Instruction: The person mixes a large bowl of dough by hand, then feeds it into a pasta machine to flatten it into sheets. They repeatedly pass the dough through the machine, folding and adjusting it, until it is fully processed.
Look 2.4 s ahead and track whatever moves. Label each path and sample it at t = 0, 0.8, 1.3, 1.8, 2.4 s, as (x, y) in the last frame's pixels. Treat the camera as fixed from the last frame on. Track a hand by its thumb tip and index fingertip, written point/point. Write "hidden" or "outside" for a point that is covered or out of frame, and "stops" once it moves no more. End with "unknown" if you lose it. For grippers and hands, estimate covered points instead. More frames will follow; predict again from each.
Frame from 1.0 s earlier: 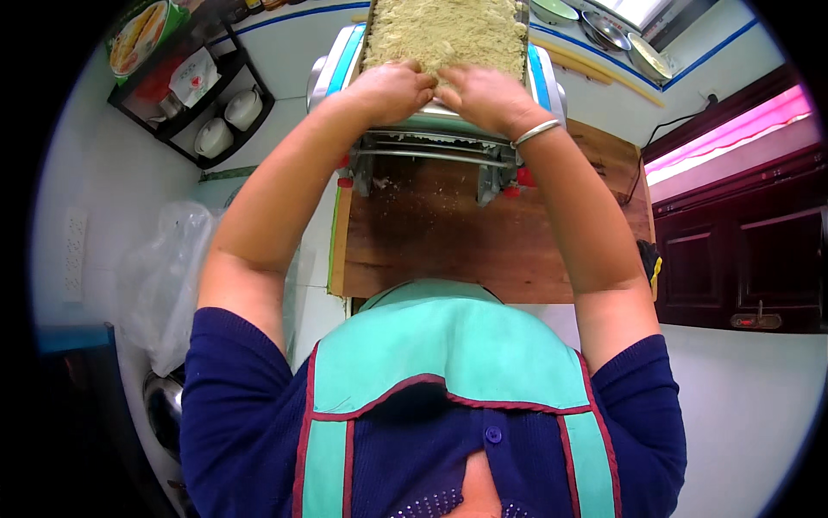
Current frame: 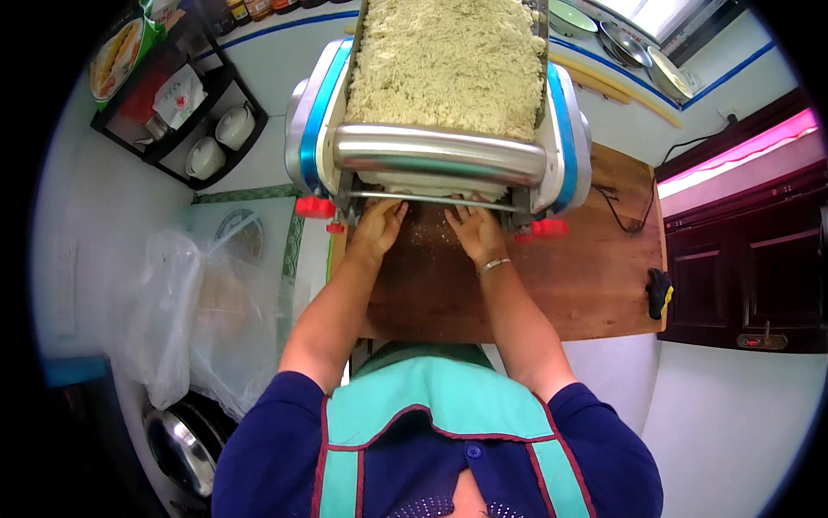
pale dough sheet: (431, 186) (440, 189) (448, 171) (441, 170) (446, 176)
left hand: (396, 197)/(389, 185) (378, 165)/(389, 161) (447, 116)/(447, 98) (429, 117)/(424, 108) (438, 134)/(420, 109)
right hand: (474, 201)/(470, 192) (507, 186)/(498, 177) (484, 115)/(481, 113) (452, 126)/(470, 113) (449, 154)/(477, 123)

